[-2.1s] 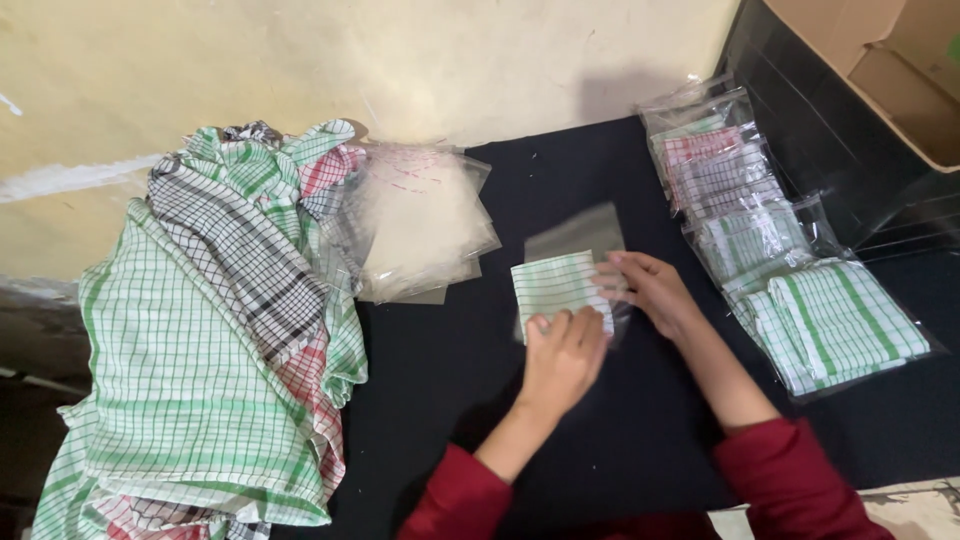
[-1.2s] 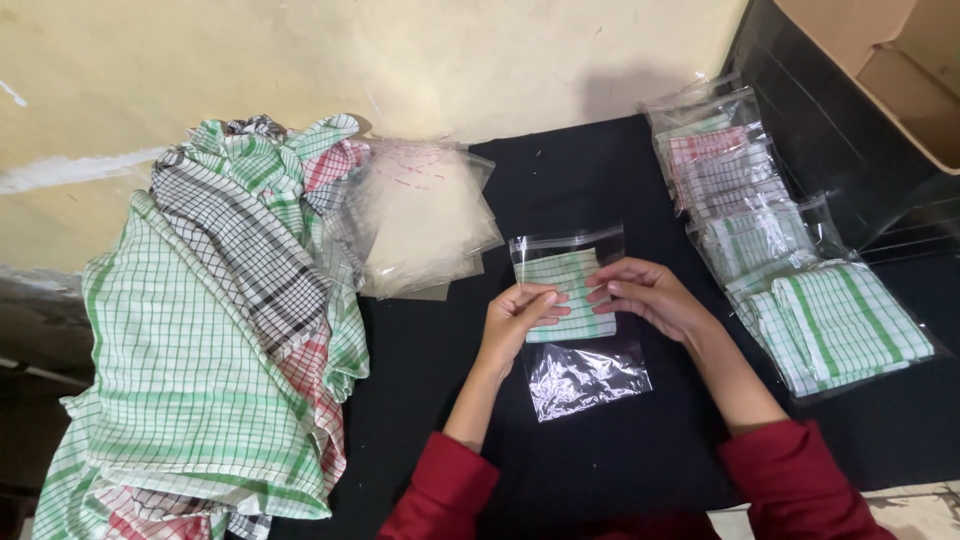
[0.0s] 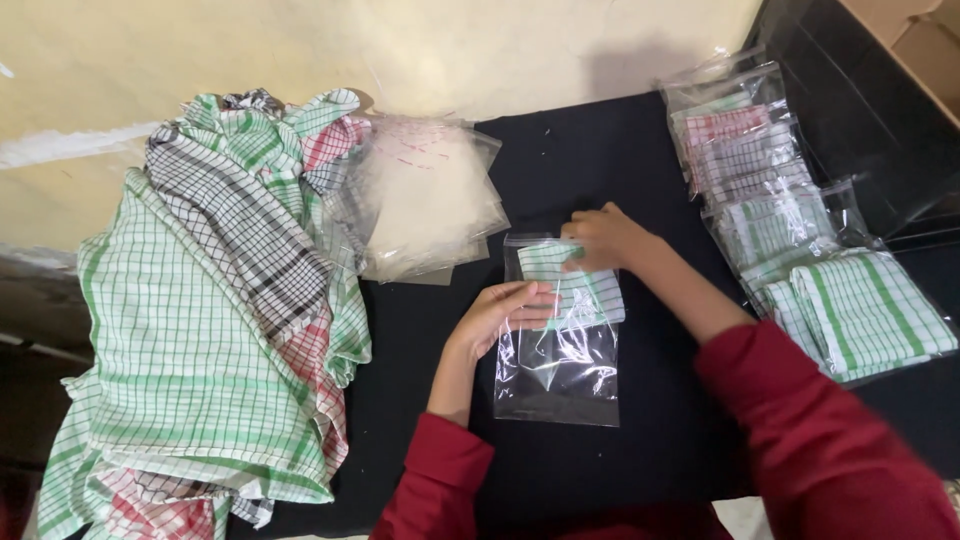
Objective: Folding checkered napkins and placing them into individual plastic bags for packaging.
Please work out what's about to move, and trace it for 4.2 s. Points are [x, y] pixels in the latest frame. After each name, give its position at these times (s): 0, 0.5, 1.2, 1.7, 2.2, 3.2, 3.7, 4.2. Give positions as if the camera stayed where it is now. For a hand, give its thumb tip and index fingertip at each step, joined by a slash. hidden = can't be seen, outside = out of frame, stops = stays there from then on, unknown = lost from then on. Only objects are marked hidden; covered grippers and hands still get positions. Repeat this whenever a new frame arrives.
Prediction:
folded green checkered napkin: [571, 285] [574, 286] [589, 151] [559, 217] [548, 205] [552, 218] stops
clear plastic bag: [558, 330] [564, 351] [567, 333] [577, 334] [577, 320] [572, 302] [562, 301] [558, 304]
left hand: [539, 282]/[553, 286] [547, 300]/[565, 306] [546, 301]/[562, 297] [552, 300]/[570, 293] [541, 287]/[552, 272] [511, 263]/[530, 267] [506, 261]/[526, 260] [504, 261]/[517, 247]
right hand: [564, 269]/[565, 242] [566, 284]/[572, 271] [604, 154]/[587, 128] [561, 221]/[562, 200] [553, 207]/[563, 195] [557, 217]/[562, 191] [542, 226]/[565, 202] [560, 219]/[558, 184]

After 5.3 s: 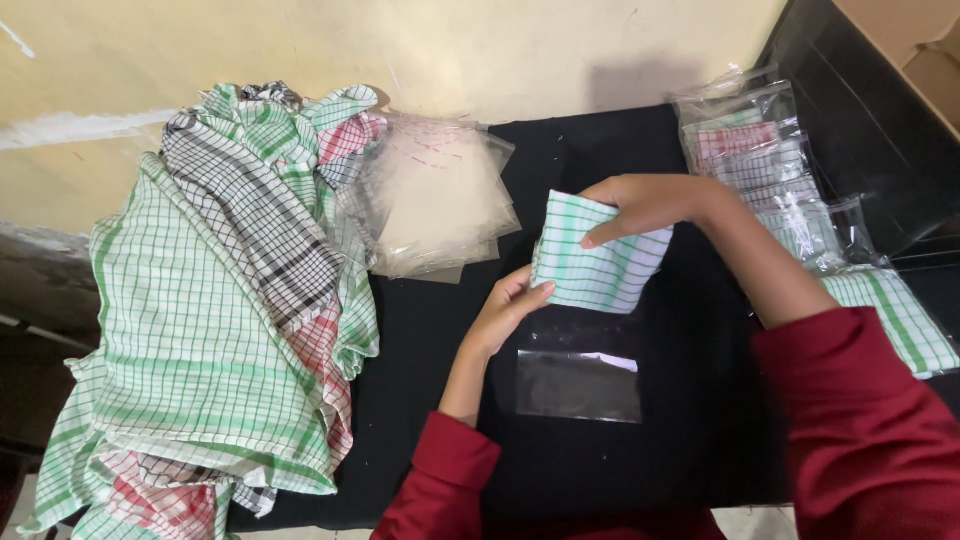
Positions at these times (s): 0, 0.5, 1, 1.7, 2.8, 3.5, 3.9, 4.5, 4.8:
folded green checkered napkin: [598, 255] [589, 261] [578, 271] [549, 275] [491, 247] [500, 247] [559, 285] stops
clear plastic bag: [582, 327] [568, 324] [571, 316] [549, 302] [502, 269] [509, 272] [560, 292] [562, 276] [562, 275]
left hand: [559, 283]/[562, 263] [558, 299]/[565, 270] [551, 276]/[544, 254] [529, 281]/[530, 245] [437, 233]/[461, 223] [449, 232]/[476, 221] [527, 275]/[535, 250] [525, 270]/[531, 225] [527, 264]/[535, 235]
right hand: [573, 246]/[577, 237] [571, 253]/[562, 240] [564, 249]/[542, 222] [552, 255]/[539, 229] [559, 302]/[558, 277] [589, 285]/[575, 262] [603, 258]/[598, 239] [613, 250]/[605, 231] [612, 245]/[607, 221]

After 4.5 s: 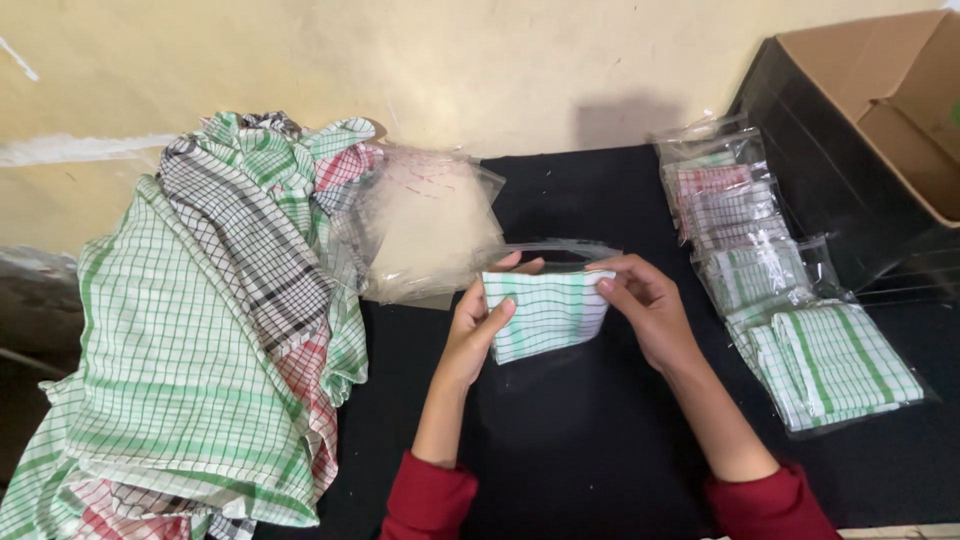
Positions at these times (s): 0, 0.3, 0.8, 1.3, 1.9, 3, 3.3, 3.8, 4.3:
folded green checkered napkin: [546, 310] [545, 308] [547, 314] [542, 315] [545, 304] [506, 297] [511, 297] [519, 312] [527, 300]
clear plastic bag: [547, 305] [548, 303] [547, 306] [545, 303] [544, 294] [497, 290] [503, 289] [517, 296] [522, 281]
left hand: [513, 298]/[519, 255] [514, 292]/[523, 264] [517, 297]/[531, 284] [501, 290]/[518, 274] [507, 286]/[509, 275] [424, 270]/[439, 276] [428, 265]/[441, 267] [447, 271]/[458, 274] [482, 274]/[497, 266]
right hand: [596, 280]/[589, 262] [595, 276]/[590, 253] [600, 283]/[598, 280] [591, 313]/[591, 255] [589, 281]/[595, 272] [571, 334]/[575, 333] [573, 334]/[562, 323] [577, 308]/[569, 256] [570, 259]/[568, 246]

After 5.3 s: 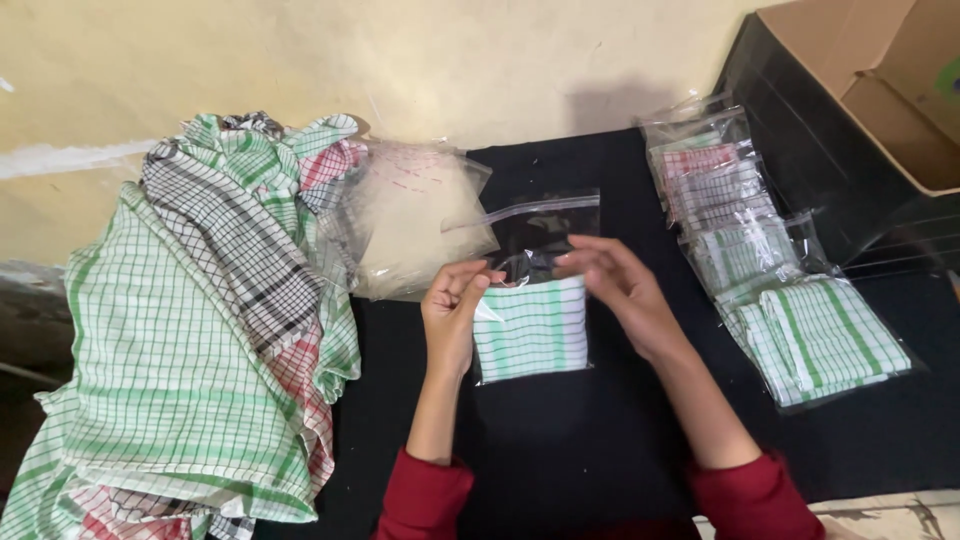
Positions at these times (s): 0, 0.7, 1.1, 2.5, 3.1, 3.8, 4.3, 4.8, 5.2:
folded green checkered napkin: [530, 327] [556, 317] [546, 330] [541, 335] [579, 297] [709, 161] [701, 154] stops
clear plastic bag: [530, 293] [563, 280] [541, 312] [536, 317] [569, 275] [700, 145] [693, 139] stops
left hand: [487, 275]/[484, 261] [514, 286]/[511, 287] [493, 281]/[454, 263] [475, 295]/[473, 293] [491, 301]/[480, 288] [495, 306]/[484, 291] [429, 290]/[432, 278] [250, 356]/[219, 352] [232, 348]/[224, 354]
right hand: [582, 271]/[571, 236] [601, 271]/[592, 264] [584, 263]/[607, 239] [569, 301]/[578, 304] [592, 279]/[606, 241] [687, 180]/[690, 166] [609, 195]/[619, 175] [474, 303]/[478, 301] [479, 307]/[476, 303]

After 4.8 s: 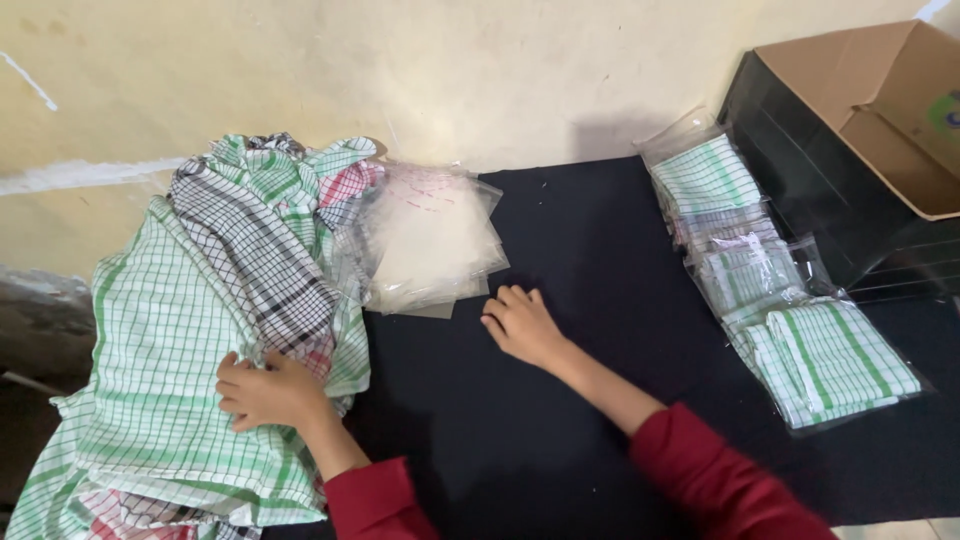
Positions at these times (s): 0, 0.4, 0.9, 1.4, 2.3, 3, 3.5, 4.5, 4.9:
loose green checkered napkin: [192, 375] [186, 369] [234, 332] [430, 339] [475, 287] [509, 281] [517, 271] [487, 272] [485, 307]
left hand: [264, 366]/[236, 360] [248, 357]/[241, 362] [364, 294]/[362, 305] [579, 361]/[565, 337] [585, 350]/[583, 345] [522, 304]/[523, 268] [439, 295]/[447, 287] [344, 321]/[337, 322] [334, 351]/[323, 343]
right hand: [486, 320]/[489, 318] [490, 324]/[487, 320] [491, 322]/[488, 323] [521, 280]/[516, 272] [552, 214]/[546, 209] [582, 246]/[568, 203] [620, 211]/[624, 215] [505, 341]/[488, 319] [618, 355]/[610, 351]

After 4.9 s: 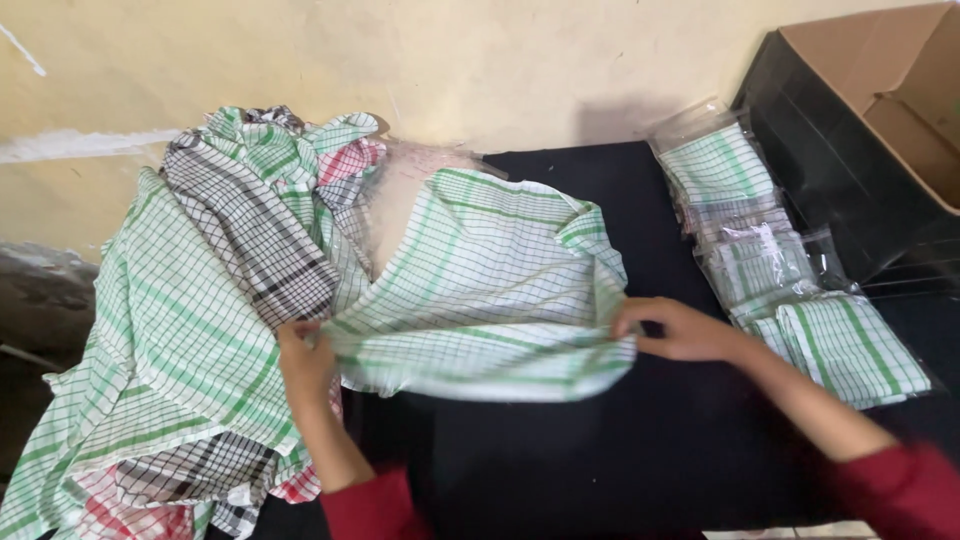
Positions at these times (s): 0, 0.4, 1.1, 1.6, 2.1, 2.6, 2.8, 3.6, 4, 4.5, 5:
loose green checkered napkin: [487, 293] [516, 338] [525, 370] [522, 362] [524, 351] stops
left hand: [332, 334]/[321, 326] [345, 444]/[340, 439] [402, 312]/[401, 296] [408, 256]/[395, 250] [385, 245]/[365, 225] [427, 260]/[418, 231] [498, 370]/[491, 323] [444, 474]/[406, 415] [509, 291]/[498, 260] [434, 257]/[423, 232] [489, 271]/[480, 248]
right hand: [622, 344]/[614, 340] [701, 427]/[685, 427] [582, 309]/[580, 305] [611, 216]/[618, 215] [580, 237]/[579, 221] [589, 281]/[584, 273] [633, 361]/[658, 368] [706, 436]/[719, 404] [519, 278]/[509, 246] [561, 245]/[571, 217] [512, 283]/[515, 252]

